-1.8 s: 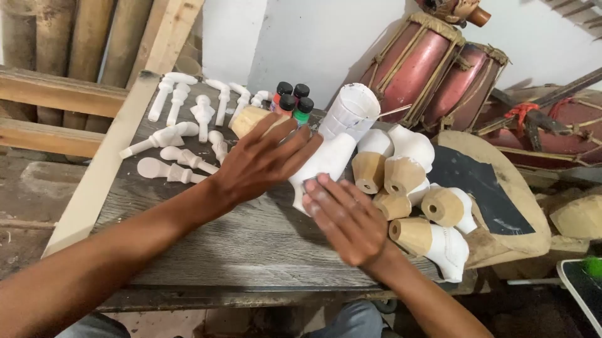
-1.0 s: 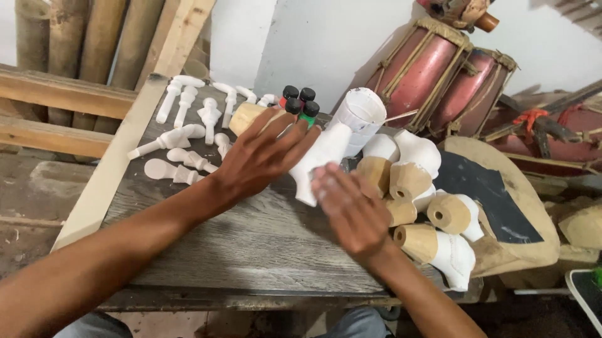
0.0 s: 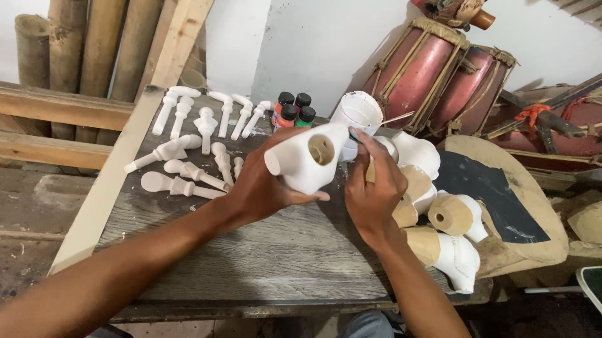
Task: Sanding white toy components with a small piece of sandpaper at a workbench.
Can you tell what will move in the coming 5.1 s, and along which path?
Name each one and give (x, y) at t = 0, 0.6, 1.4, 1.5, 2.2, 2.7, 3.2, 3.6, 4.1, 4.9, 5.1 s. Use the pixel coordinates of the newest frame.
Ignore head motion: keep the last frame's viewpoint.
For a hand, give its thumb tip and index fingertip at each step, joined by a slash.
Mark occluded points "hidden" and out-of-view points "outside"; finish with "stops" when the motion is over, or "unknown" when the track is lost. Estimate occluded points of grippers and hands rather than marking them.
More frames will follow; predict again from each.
white-painted wooden puppet torso: (298, 161) (301, 167) (302, 174) (301, 174) (300, 171) stops
small gray sandpaper piece: (355, 135) (348, 137) (344, 155) (343, 155) (335, 156) (329, 157) (331, 151) (336, 149) (335, 150) (338, 154) (342, 148)
left hand: (326, 198)/(306, 126) (316, 188)/(322, 142) (304, 173)/(331, 156) (307, 176)/(330, 156) (308, 172)/(321, 154) (310, 171)/(320, 152) (312, 174)/(323, 152) (312, 173)/(326, 149) (314, 176)/(327, 149) (304, 170)/(318, 153) (301, 169)/(317, 153)
right hand: (364, 145)/(360, 135) (352, 157)/(338, 144) (342, 171)/(332, 160) (353, 159)/(346, 148) (336, 175)/(324, 165) (342, 169)/(328, 155) (345, 160)/(330, 148) (345, 155)/(333, 145) (344, 154)/(334, 145) (349, 160)/(338, 153) (357, 155)/(342, 146)

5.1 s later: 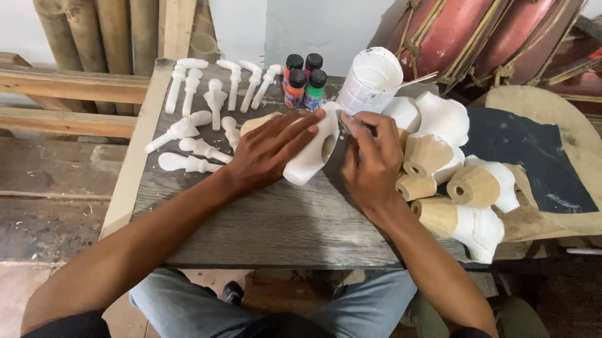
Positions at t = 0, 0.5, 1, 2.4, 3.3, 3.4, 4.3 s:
small gray sandpaper piece: (342, 120) (337, 128) (319, 144) (322, 147) (343, 144) (335, 150) hidden
left hand: (303, 143)/(317, 126) (299, 140)/(316, 122) (307, 144)/(318, 124) (302, 139)/(315, 121) (314, 149)/(325, 128) (312, 147)/(324, 127) (298, 140)/(317, 119)
right hand: (359, 127)/(343, 118) (348, 138)/(333, 127) (335, 161)/(321, 152) (333, 186)/(319, 168) (357, 148)/(366, 150) (352, 156)/(355, 157) (332, 166)/(318, 156)

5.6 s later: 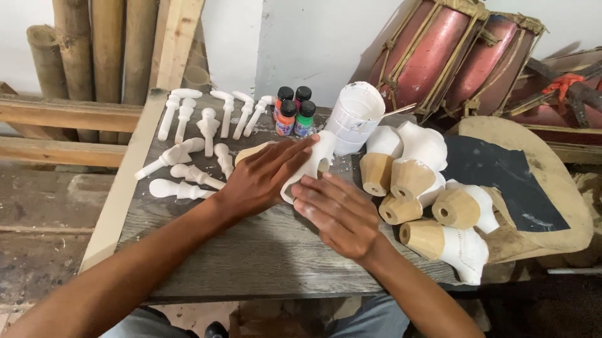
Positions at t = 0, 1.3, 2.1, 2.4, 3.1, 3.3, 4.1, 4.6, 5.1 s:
small gray sandpaper piece: hidden hidden hidden hidden (305, 215) (320, 175) (342, 165) (330, 166) (316, 175)
right hand: (314, 218)/(293, 206) (310, 221)/(296, 213) (318, 221)/(307, 200) (318, 249)/(295, 222) (312, 237)/(307, 237) (328, 189)/(318, 186) (345, 172)/(353, 150) (344, 164)/(350, 162) (321, 177)/(316, 175)

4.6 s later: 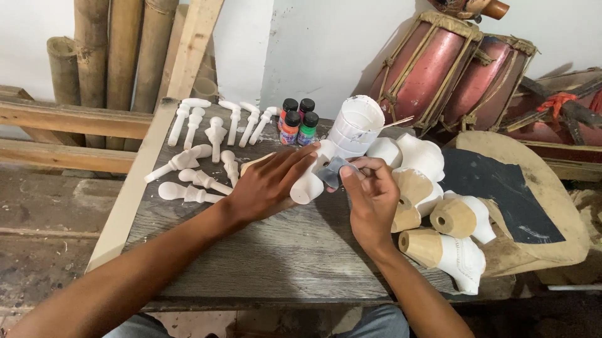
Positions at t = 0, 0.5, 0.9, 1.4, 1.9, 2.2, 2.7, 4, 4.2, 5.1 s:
small gray sandpaper piece: (332, 173) (319, 181) (313, 192) (300, 202) (313, 202) (300, 224) (302, 226) (308, 208) (301, 223) (344, 164)
left hand: (305, 183)/(317, 158) (301, 181)/(320, 153) (296, 183)/(320, 161) (303, 173)/(317, 162) (306, 175)/(317, 162) (306, 176)/(319, 166) (308, 177)/(317, 168) (301, 171)/(316, 165) (303, 170)/(315, 165) (305, 176)/(319, 172)
right hand: (346, 171)/(351, 170) (324, 182)/(319, 181) (321, 188)/(316, 198) (311, 213)/(300, 211) (321, 207)/(317, 207) (313, 232)/(302, 229) (310, 230)/(309, 229) (316, 217)/(314, 215) (308, 226)/(307, 225) (349, 168)/(344, 170)

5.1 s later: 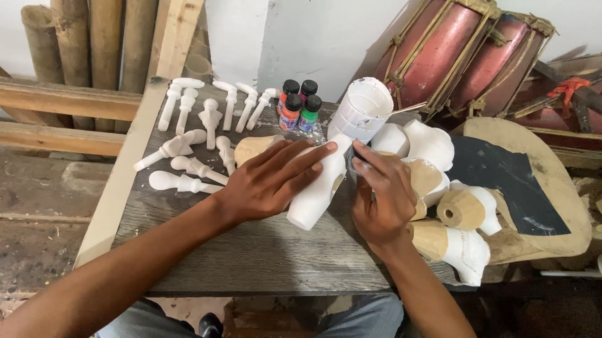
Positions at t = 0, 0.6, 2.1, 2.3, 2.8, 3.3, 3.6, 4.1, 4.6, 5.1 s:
white-painted wooden puppet torso: (304, 175) (306, 176) (304, 174) (305, 177) (305, 171) (301, 161) (305, 166) (302, 156) (303, 161) (304, 165)
small gray sandpaper piece: (353, 158) (350, 158) (346, 160) (349, 157) (352, 153) (335, 170) (344, 157) (338, 162) (337, 176) (339, 175)
left hand: (310, 170)/(326, 167) (312, 173)/(326, 166) (319, 202)/(314, 150) (321, 211)/(309, 148) (322, 203)/(310, 138) (323, 191)/(309, 126) (322, 195)/(314, 133) (320, 185)/(318, 120) (304, 173)/(327, 150) (298, 170)/(337, 155)
right hand: (358, 163)/(353, 164) (355, 163)/(351, 157) (352, 159)/(348, 160) (356, 158)/(352, 162) (355, 154)/(354, 154) (336, 172)/(332, 170) (346, 160)/(342, 160) (335, 162)/(339, 164) (334, 179)/(332, 182) (337, 179)/(332, 179)

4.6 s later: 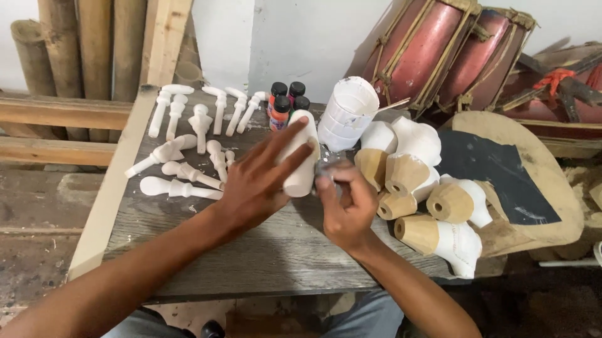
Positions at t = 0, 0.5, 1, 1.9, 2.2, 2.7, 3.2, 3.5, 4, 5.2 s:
white-painted wooden puppet torso: (291, 160) (291, 163) (290, 166) (293, 167) (295, 170) (291, 166) (288, 164) (289, 164) (292, 170) (293, 174)
small gray sandpaper piece: (324, 172) (325, 171) (306, 192) (320, 182) (323, 179) (320, 178) (307, 191) (309, 187) (323, 170) (306, 198)
left hand: (293, 172)/(313, 147) (287, 169)/(322, 152) (279, 171)/(323, 154) (291, 164)/(319, 156) (286, 169)/(320, 158) (292, 167)/(315, 151) (285, 166)/(316, 149) (289, 168)/(312, 146) (293, 175)/(319, 151) (293, 169)/(316, 153)
right hand: (320, 175)/(319, 179) (324, 176)/(319, 176) (308, 201)/(305, 199) (319, 188)/(320, 184) (322, 188)/(322, 188) (321, 180)/(321, 181) (302, 192)/(303, 192) (306, 188)/(307, 190) (323, 175)/(321, 175) (305, 207)/(305, 206)

